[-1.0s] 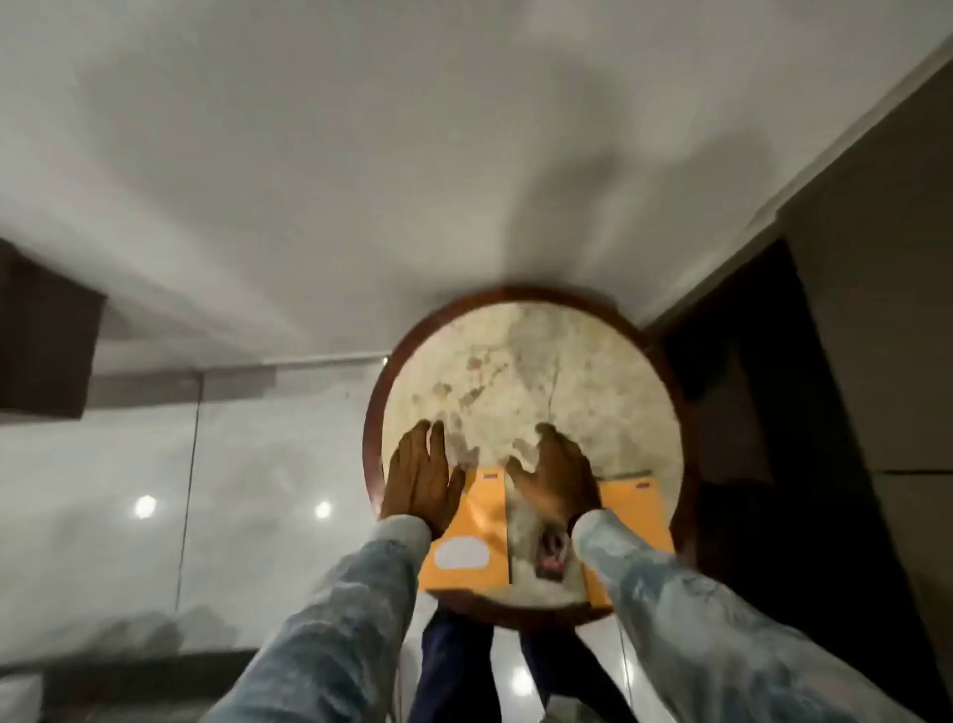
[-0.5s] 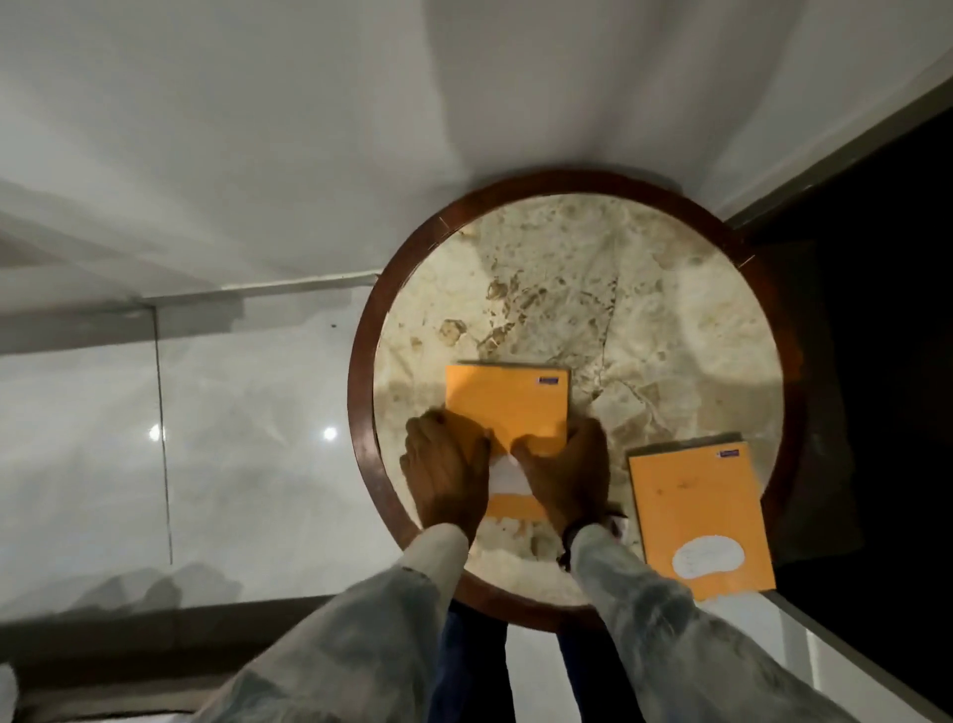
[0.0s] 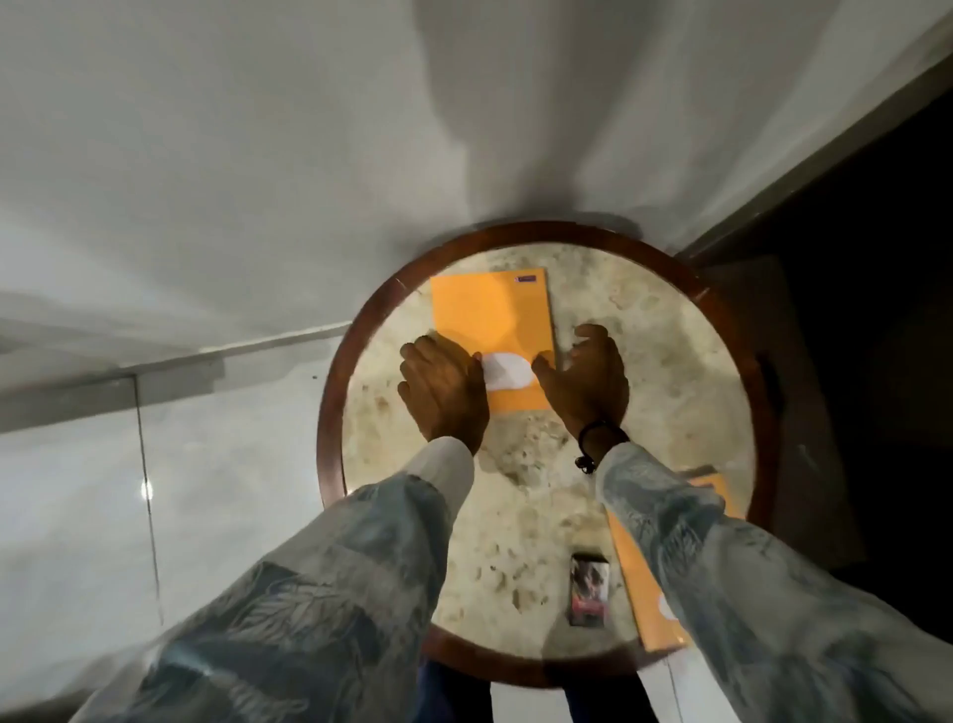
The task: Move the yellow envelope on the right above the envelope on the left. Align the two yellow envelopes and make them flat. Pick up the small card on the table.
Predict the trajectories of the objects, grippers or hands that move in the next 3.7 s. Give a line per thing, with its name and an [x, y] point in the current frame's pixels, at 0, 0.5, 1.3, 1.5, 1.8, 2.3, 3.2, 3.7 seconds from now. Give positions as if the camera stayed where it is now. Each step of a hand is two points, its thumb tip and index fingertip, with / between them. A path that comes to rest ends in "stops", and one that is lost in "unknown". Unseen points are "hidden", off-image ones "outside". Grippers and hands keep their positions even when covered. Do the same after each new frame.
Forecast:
yellow envelope with white label: [673, 561] [678, 558] [524, 343] [500, 338] [501, 337] [506, 300] [489, 338] [489, 338]
small dark and red card pack: [588, 590] [588, 590] [588, 590] [588, 590] [588, 590] [588, 590] [591, 582] [615, 318]
left hand: [474, 351]/[431, 346] [655, 531]/[606, 523] [498, 312]/[468, 312] [465, 333]/[432, 326] [465, 332]/[450, 316] [468, 315]/[440, 291] [543, 365]/[506, 306] [540, 366]/[505, 306]
right hand: [536, 359]/[573, 337] [698, 565]/[756, 547] [552, 354]/[581, 335] [529, 352]/[552, 341] [524, 330]/[545, 325] [523, 316]/[566, 287] [567, 570]/[614, 528] [594, 327]/[631, 303]

